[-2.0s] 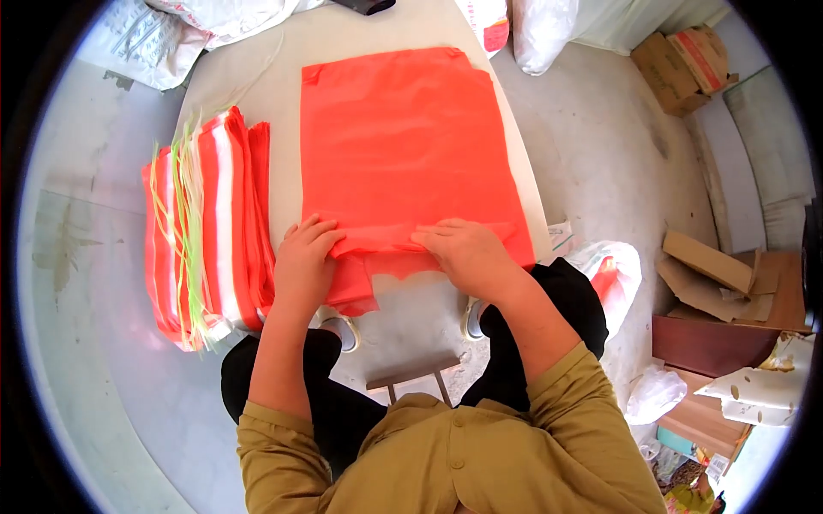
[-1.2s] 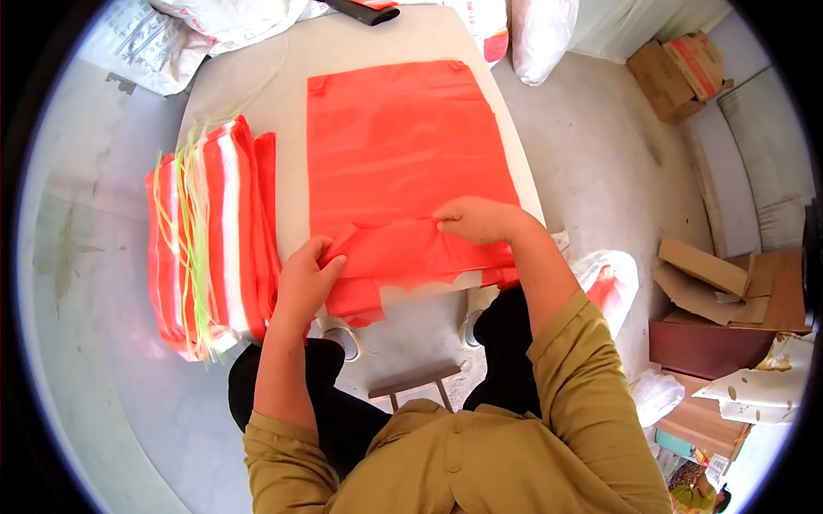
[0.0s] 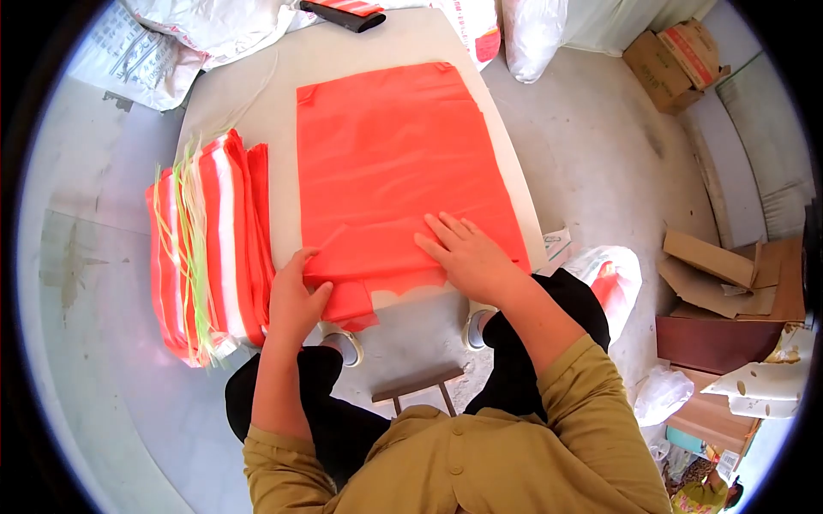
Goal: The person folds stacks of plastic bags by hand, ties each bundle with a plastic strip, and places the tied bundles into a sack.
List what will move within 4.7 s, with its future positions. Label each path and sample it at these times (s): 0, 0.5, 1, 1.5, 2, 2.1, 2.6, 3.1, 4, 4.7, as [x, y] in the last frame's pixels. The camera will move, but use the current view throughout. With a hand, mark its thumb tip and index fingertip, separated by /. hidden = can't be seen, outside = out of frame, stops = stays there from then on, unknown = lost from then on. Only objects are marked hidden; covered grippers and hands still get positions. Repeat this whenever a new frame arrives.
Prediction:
folded bundle of red plastic bags: [405, 225] [404, 218] [404, 224] [404, 222] [397, 227] [392, 226] [398, 231] [402, 228] [413, 242] [408, 231]
left hand: [324, 281]/[317, 252] [314, 273]/[324, 242] [327, 285]/[334, 269] [310, 250]/[309, 244] [314, 257]/[303, 232] [316, 258]/[307, 236] [323, 275]/[306, 240] [326, 292]/[328, 251] [321, 255]/[324, 253] [317, 248]/[306, 226]
right hand: [448, 265]/[421, 235] [449, 263]/[426, 231] [494, 245]/[472, 229] [484, 193]/[487, 179] [421, 263]/[399, 230] [416, 270]/[396, 231] [458, 257]/[429, 220] [471, 241]/[439, 218] [509, 218]/[504, 198] [491, 194]/[489, 177]

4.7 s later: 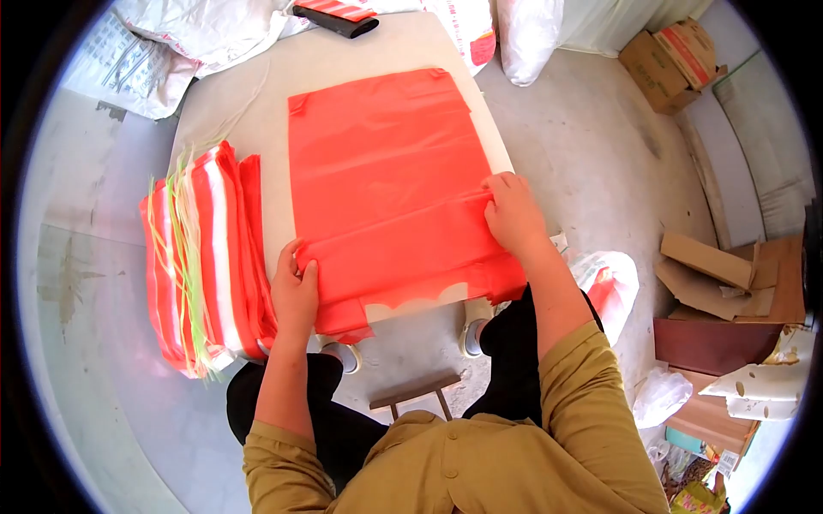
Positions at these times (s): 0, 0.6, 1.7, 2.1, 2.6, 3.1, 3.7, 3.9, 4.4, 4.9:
folded bundle of red plastic bags: [401, 244] [395, 249] [381, 262] [378, 266] [396, 240] [417, 244] [420, 239] [424, 253] [386, 252] [382, 251]
yellow-green plastic tying strip: hidden hidden hidden [173, 295] [354, 288] [439, 234] [452, 237] [457, 227] [437, 235] [336, 254]
left hand: [310, 261]/[299, 240] [378, 291]/[368, 244] [181, 316]/[165, 303] [177, 317]/[173, 315] [340, 302]/[335, 284] [400, 279]/[411, 250] [402, 261]/[406, 247] [388, 264]/[399, 251] [359, 249]/[360, 248] [318, 239]/[317, 239]
right hand: [486, 204]/[483, 186] [415, 276]/[398, 230] [415, 248]/[406, 203] [402, 259]/[387, 216] [375, 303]/[357, 277] [452, 229]/[443, 220] [476, 232]/[472, 230] [483, 217]/[476, 210] [451, 235]/[452, 236] [421, 228]/[415, 237]

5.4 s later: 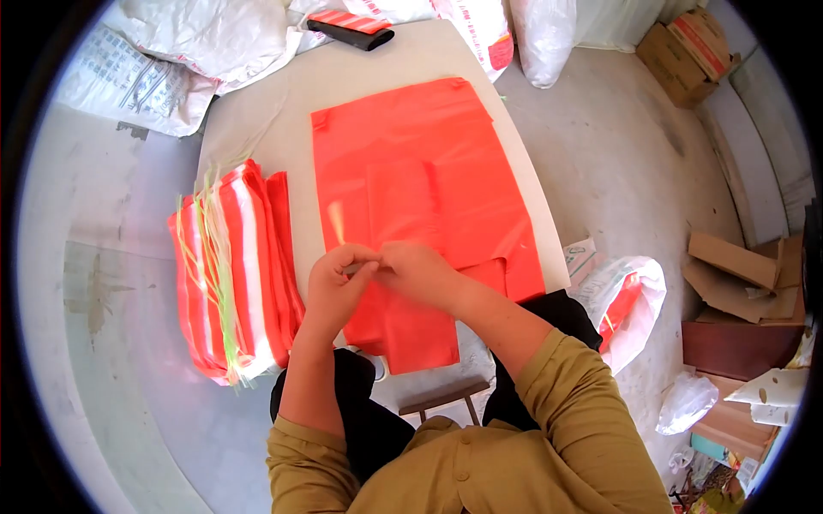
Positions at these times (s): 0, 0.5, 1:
left hand: [372, 264]/[375, 256] [371, 264]/[369, 266] [369, 270]/[367, 272]

